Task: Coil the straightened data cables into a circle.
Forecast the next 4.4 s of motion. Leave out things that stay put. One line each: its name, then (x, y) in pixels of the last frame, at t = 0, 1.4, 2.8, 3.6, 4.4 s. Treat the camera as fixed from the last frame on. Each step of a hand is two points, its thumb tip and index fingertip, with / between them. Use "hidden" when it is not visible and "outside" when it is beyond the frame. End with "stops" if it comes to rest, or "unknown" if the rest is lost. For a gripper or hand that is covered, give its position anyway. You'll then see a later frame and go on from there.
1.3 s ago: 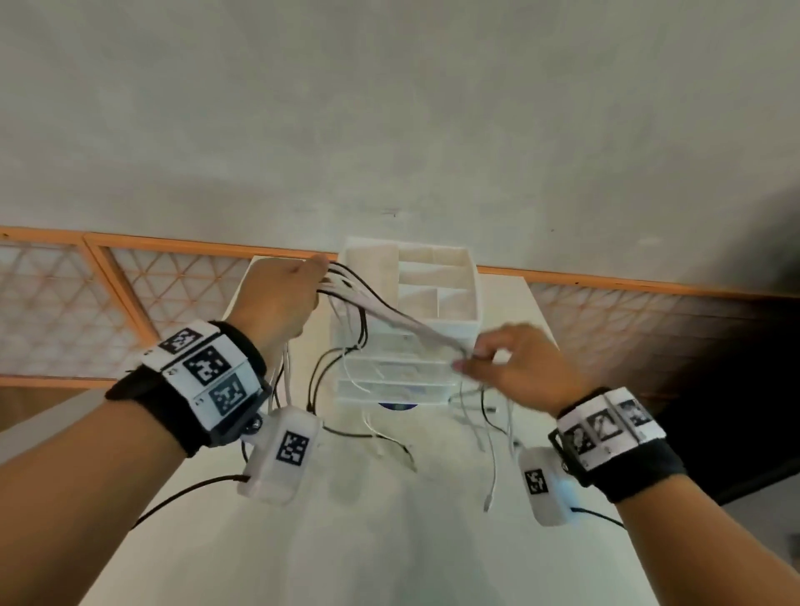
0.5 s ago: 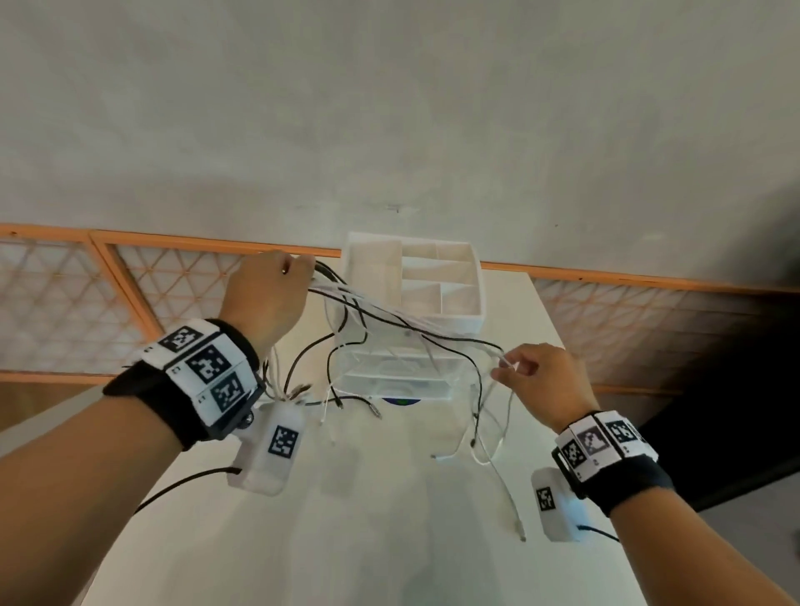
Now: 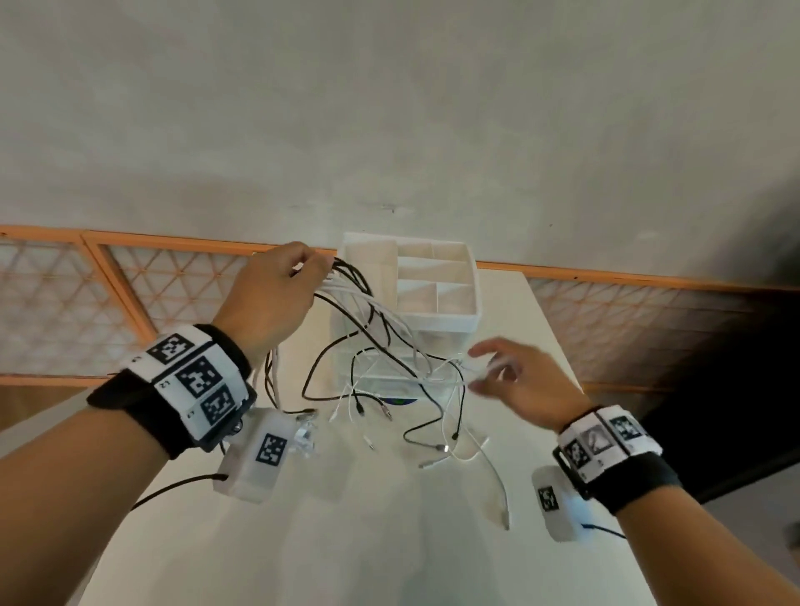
bundle of black and white data cables: (365, 306) (353, 266) (368, 294) (361, 296) (345, 292)
left hand: (326, 250)/(328, 280) (333, 213)/(342, 242) (347, 217)/(309, 268) (334, 257)/(307, 268) (301, 257)/(284, 274)
right hand: (468, 385)/(468, 362) (503, 378)/(522, 358) (444, 388)/(453, 395) (474, 374)/(479, 373) (503, 401)/(514, 424)

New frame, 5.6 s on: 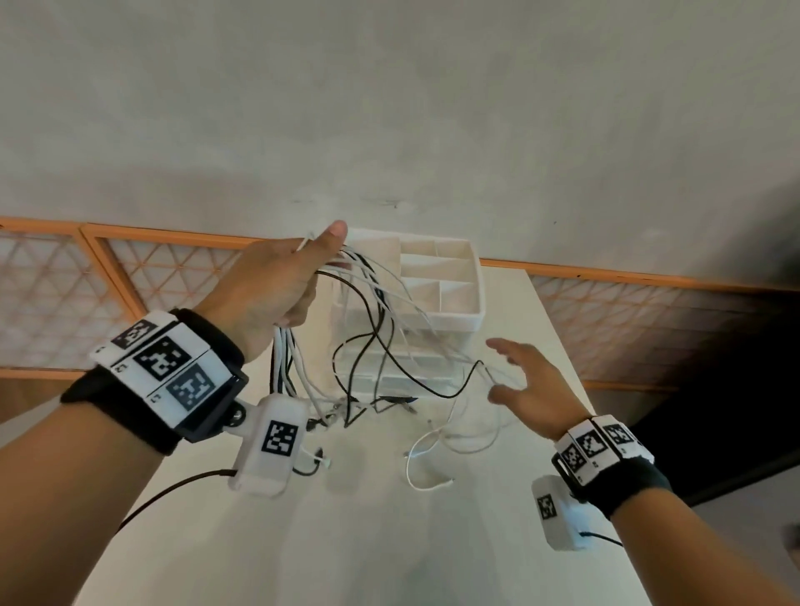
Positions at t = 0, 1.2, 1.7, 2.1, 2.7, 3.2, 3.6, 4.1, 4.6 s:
bundle of black and white data cables: (362, 281) (330, 341) (400, 300) (365, 295) (358, 332) (352, 289) (420, 313) (437, 308) (447, 322)
left hand: (346, 225)/(322, 267) (309, 317)/(320, 319) (403, 297)/(407, 293) (372, 281)/(368, 288) (369, 330)/(340, 351) (350, 262)/(328, 294) (429, 337)/(441, 338) (379, 357)/(363, 367) (360, 342)/(336, 359)
right hand: (484, 392)/(486, 344) (580, 303)/(565, 309) (426, 320)/(429, 290) (456, 320)/(464, 323) (540, 272)/(525, 283) (508, 346)/(516, 350) (396, 345)/(393, 308) (497, 284)/(510, 299) (556, 315)/(549, 331)

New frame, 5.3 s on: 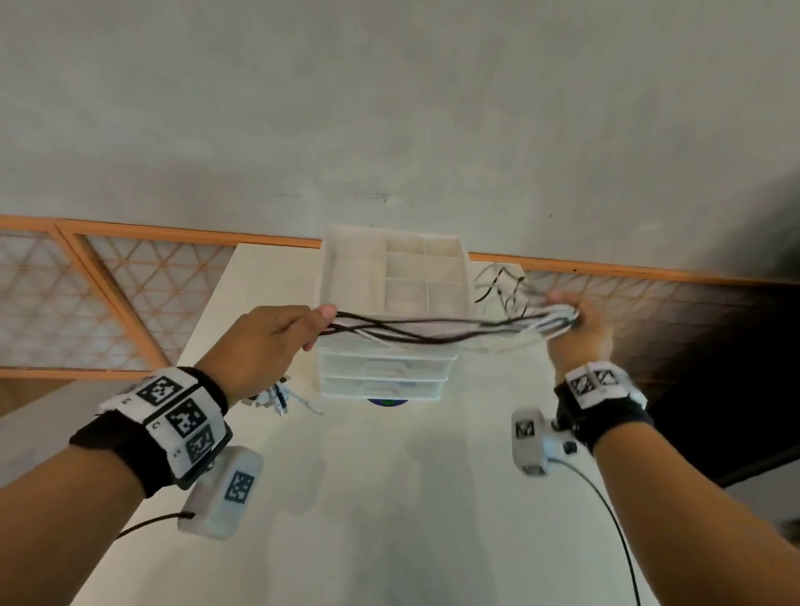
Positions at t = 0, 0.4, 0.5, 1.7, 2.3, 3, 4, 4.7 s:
bundle of black and white data cables: (444, 329) (428, 463) (426, 466) (417, 513) (424, 499) (421, 502) (416, 498) (407, 517)
left hand: (331, 305)/(301, 349) (360, 362)/(327, 400) (386, 380)/(345, 406) (327, 322)/(366, 371) (321, 391)/(318, 358) (341, 374)/(335, 348) (359, 394)/(365, 360) (343, 315)/(379, 350)
right hand: (549, 312)/(543, 297) (504, 420)/(494, 369) (449, 413)/(443, 347) (369, 410)/(352, 363) (395, 379)/(377, 340) (378, 389)/(371, 334) (386, 377)/(374, 357) (352, 414)/(352, 345)

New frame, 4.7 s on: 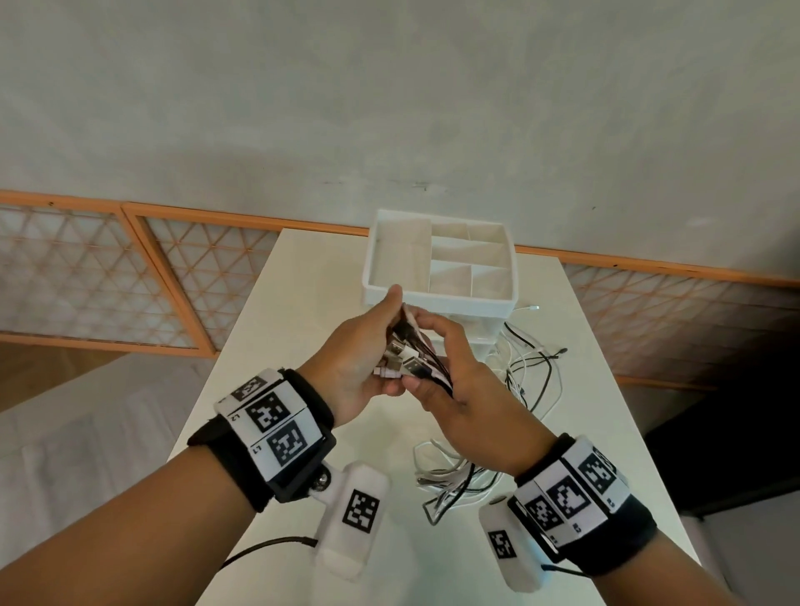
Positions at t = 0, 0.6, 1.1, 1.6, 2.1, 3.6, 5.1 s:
bundle of black and white data cables: (458, 475) (464, 468) (468, 458) (461, 454) (461, 463) (408, 315) (380, 322)
left hand: (402, 287)/(432, 322) (452, 346)/(427, 333) (451, 336)/(434, 342) (404, 307)/(406, 322) (478, 304)/(461, 329) (474, 297)/(451, 328) (431, 263)/(423, 304)
right hand: (408, 378)/(409, 315) (405, 378)/(419, 339) (425, 344)/(437, 349) (441, 335)/(434, 326) (404, 373)/(397, 368) (415, 352)/(401, 363) (399, 375)/(388, 298)

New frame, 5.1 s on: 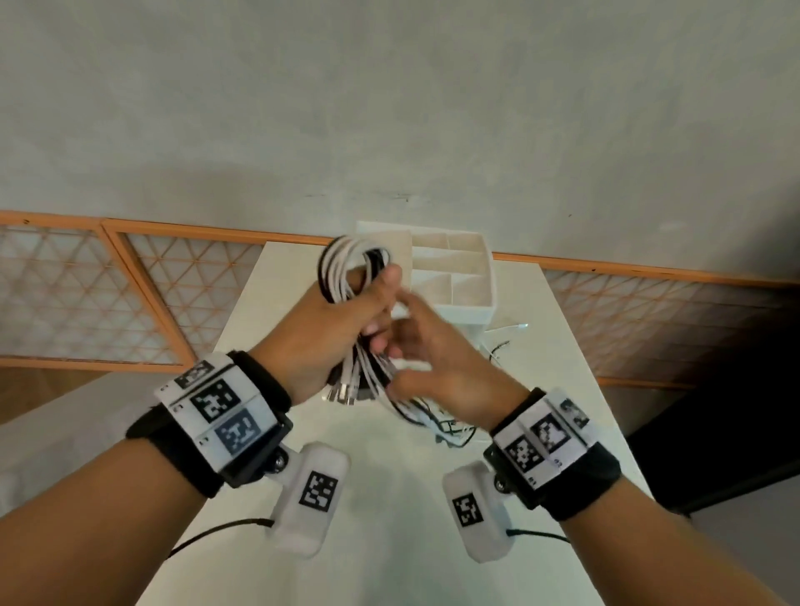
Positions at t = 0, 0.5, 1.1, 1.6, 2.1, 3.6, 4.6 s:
bundle of black and white data cables: (359, 331) (381, 361) (369, 335) (373, 330) (378, 329) (371, 337) (353, 318)
left hand: (405, 273)/(400, 313) (428, 367)/(396, 379) (395, 299)/(398, 344) (421, 339)/(412, 336) (419, 338)/(428, 323) (394, 346)/(397, 356) (392, 288)/(393, 299)
right hand: (379, 382)/(368, 308) (453, 371)/(457, 378) (452, 302)/(436, 324) (434, 326)/(422, 325) (401, 333)/(413, 226) (452, 328)/(440, 338) (384, 387)/(415, 297)

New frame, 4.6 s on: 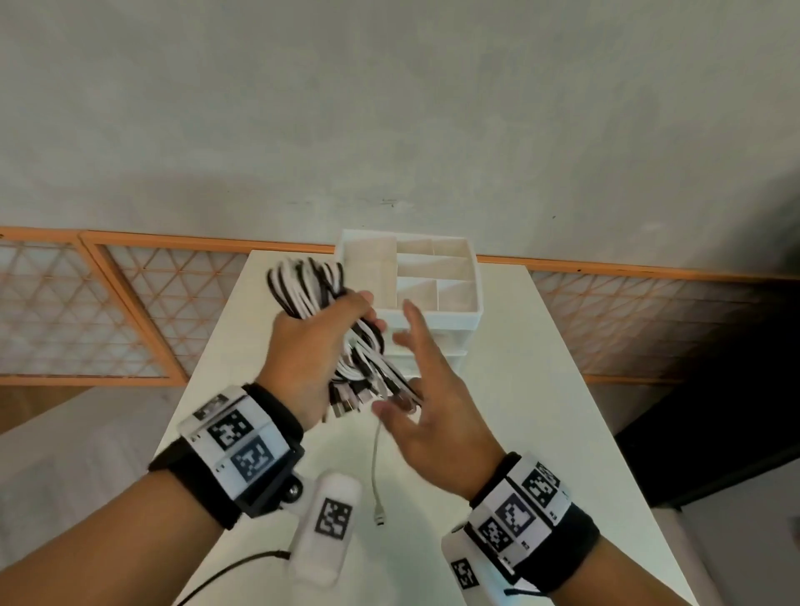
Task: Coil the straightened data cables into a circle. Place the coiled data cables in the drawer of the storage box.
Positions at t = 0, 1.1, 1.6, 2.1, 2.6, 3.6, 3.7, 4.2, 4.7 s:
bundle of black and white data cables: (335, 331) (356, 383) (371, 373) (354, 350) (353, 351) (345, 337) stops
left hand: (374, 299)/(376, 310) (396, 410)/(395, 386) (398, 396)/(403, 380) (381, 362)/(375, 354) (403, 324)/(401, 330) (388, 317)/(384, 312) (387, 320)/(378, 319) (382, 312)/(385, 320) (381, 325)/(379, 329)
right hand: (370, 400)/(398, 307) (389, 434)/(384, 436) (414, 366)/(408, 343) (397, 340)/(385, 370) (392, 356)/(382, 365) (402, 360)/(403, 370) (410, 361)/(408, 367) (438, 318)/(420, 317) (396, 343)/(386, 334)

